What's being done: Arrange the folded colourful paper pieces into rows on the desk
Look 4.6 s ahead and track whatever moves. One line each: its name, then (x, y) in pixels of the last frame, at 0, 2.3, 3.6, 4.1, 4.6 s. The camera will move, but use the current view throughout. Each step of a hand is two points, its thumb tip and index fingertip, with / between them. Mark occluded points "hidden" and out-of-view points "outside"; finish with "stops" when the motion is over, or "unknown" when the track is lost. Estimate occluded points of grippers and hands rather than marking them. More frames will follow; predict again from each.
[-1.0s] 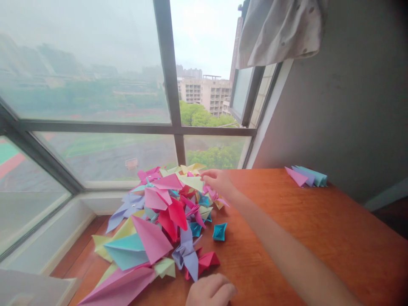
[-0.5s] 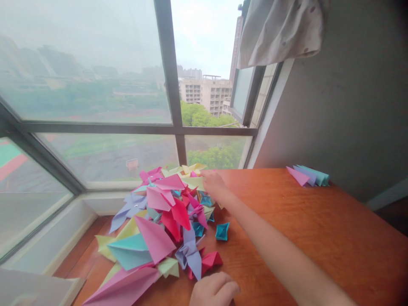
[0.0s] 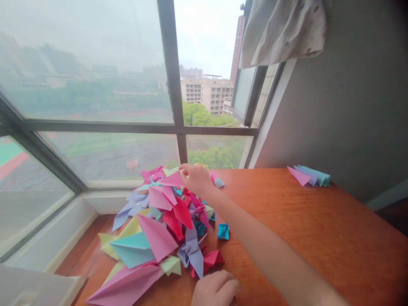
pink paper plane: (300, 177) (300, 177) (285, 177) (295, 178) (287, 189)
lavender paper plane: (310, 177) (306, 174) (289, 173) (296, 177) (285, 196)
light turquoise paper plane: (320, 177) (313, 171) (294, 170) (299, 174) hidden
right hand: (183, 174)/(179, 170) (314, 178)/(313, 181) (295, 178)/(294, 177) (300, 181)/(299, 182) (294, 194)/(290, 193)

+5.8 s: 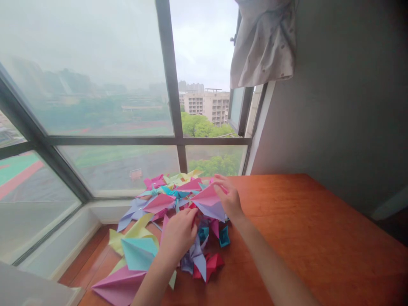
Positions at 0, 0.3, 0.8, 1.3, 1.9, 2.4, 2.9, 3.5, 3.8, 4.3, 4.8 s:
pink paper plane: (207, 196) (191, 200) (197, 205) (199, 207) (183, 196) hidden hidden hidden hidden hidden hidden
lavender paper plane: (212, 210) (202, 215) (214, 217) (213, 217) (198, 226) stops
light turquoise paper plane: hidden (221, 197) (214, 205) stops
left hand: (195, 222)/(199, 216) (178, 215)/(179, 207) (195, 216)/(198, 199) (198, 202)/(201, 199) (175, 196)/(178, 195) (176, 241)/(184, 228) (220, 290)/(229, 293) (229, 261)/(235, 257) (230, 262)/(236, 262) (231, 263)/(238, 264) (231, 263)/(238, 265)
right hand: (216, 186)/(212, 185) (201, 197)/(194, 191) (231, 205)/(227, 203) (225, 215)/(222, 215) (202, 224)/(201, 228) (217, 236)/(211, 238) (239, 255)/(233, 256) (236, 249)/(229, 249) stops

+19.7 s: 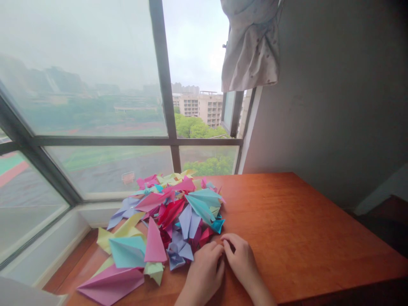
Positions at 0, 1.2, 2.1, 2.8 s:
lavender paper plane: (189, 222) (189, 222) (189, 221) (200, 233)
left hand: (220, 260)/(227, 259) (212, 281)/(217, 285) (208, 280)/(223, 271) (209, 276)/(218, 274)
right hand: (227, 242)/(220, 241) (226, 243)/(219, 244) (186, 227)/(194, 223) (215, 234)/(216, 245)

